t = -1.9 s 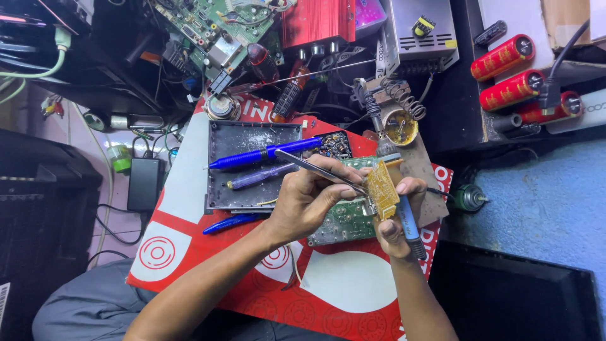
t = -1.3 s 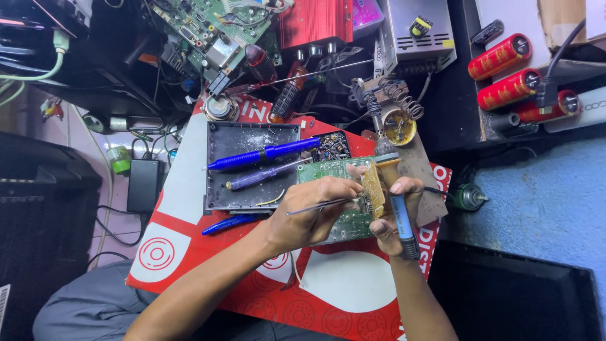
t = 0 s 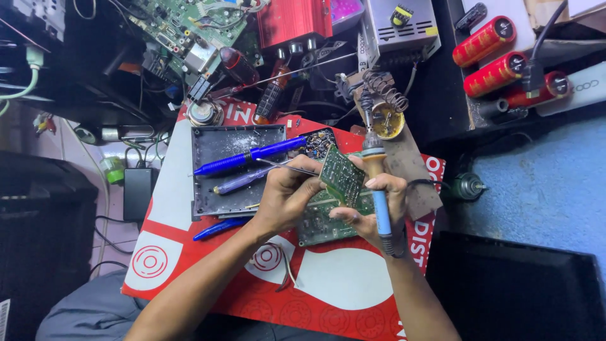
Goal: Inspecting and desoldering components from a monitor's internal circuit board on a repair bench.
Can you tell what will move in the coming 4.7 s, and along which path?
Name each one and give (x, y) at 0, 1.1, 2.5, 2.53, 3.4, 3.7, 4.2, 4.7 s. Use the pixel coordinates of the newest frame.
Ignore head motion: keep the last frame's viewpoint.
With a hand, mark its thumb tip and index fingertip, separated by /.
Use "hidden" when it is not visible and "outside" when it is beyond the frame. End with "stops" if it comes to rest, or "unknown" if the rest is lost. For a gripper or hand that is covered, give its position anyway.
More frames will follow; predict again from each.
metal tweezers: (295, 170) (300, 215) (301, 225) (301, 225) (293, 157) (293, 150) (286, 143) (286, 144)
small green and yellow circuit board: (342, 176) (362, 189) (349, 191) (349, 191) (331, 166) (328, 174) stops
blue-handled soldering iron: (374, 162) (379, 162) (366, 164) (366, 164) (359, 162) (357, 162) (385, 175) (384, 206)
left hand: (334, 181)/(336, 175) (339, 205)/(340, 199) (338, 209)/(340, 205) (338, 208)/(340, 205) (319, 166)/(319, 170) (318, 167)/(320, 171) (316, 165)/(315, 166) (314, 163)/(312, 162)
right hand: (333, 214)/(373, 189) (375, 220)/(388, 184) (368, 220)/(377, 186) (367, 220)/(376, 186) (322, 206)/(353, 182) (323, 207)/(352, 187) (387, 197)/(392, 180) (391, 218)/(398, 209)

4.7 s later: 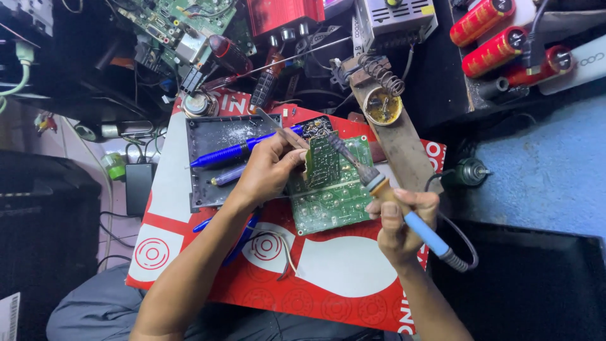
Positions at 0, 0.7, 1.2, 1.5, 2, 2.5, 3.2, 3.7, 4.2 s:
blue-handled soldering iron: (382, 190) (394, 209) (372, 231) (368, 235) (364, 236) (363, 235) stops
right hand: (389, 202)/(396, 194) (395, 217)/(403, 209) (370, 243)/(384, 237) (370, 245)/(381, 238) (364, 247)/(375, 238) (362, 246)/(373, 240) (361, 245)/(371, 240) (358, 242)/(369, 238) (356, 241)/(364, 243)

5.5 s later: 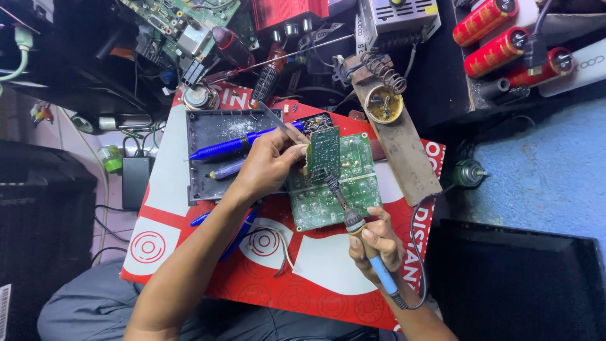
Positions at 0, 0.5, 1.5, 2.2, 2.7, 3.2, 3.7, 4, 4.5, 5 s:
right hand: (356, 239)/(364, 240) (357, 239)/(365, 240) (360, 241)/(365, 243) (356, 240)/(363, 243) (357, 241)/(362, 244) (360, 241)/(365, 237) (358, 239)/(362, 237) (359, 240)/(363, 236) (360, 239)/(363, 234) (350, 240)/(351, 242)

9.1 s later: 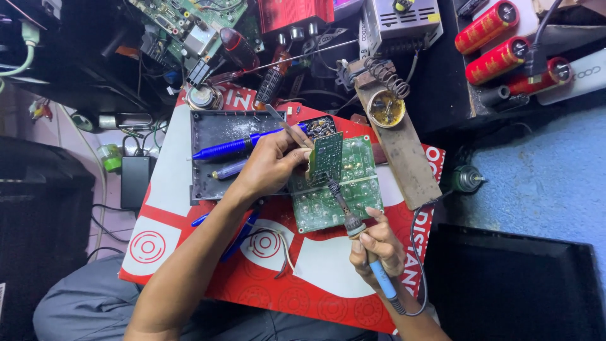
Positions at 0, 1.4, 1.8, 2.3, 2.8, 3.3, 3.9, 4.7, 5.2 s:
right hand: (359, 240)/(361, 242) (366, 242)/(366, 240) (361, 242)/(365, 243) (364, 243)/(366, 243) (364, 244)/(365, 243) (368, 240)/(371, 239) stops

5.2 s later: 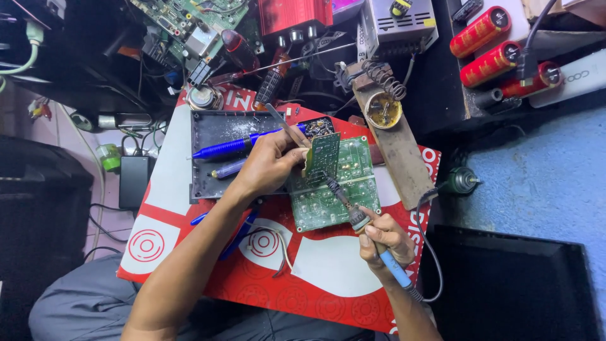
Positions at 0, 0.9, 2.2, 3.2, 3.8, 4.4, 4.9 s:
blue-handled soldering iron: (364, 229) (364, 229) (372, 224) (379, 198) (410, 189) (356, 171) (372, 168)
right hand: (366, 233)/(368, 233) (366, 233)/(368, 234) (366, 233)/(378, 224) (384, 187)/(383, 196) (414, 197)/(423, 190) (315, 192)/(341, 179) (350, 177)/(362, 175)

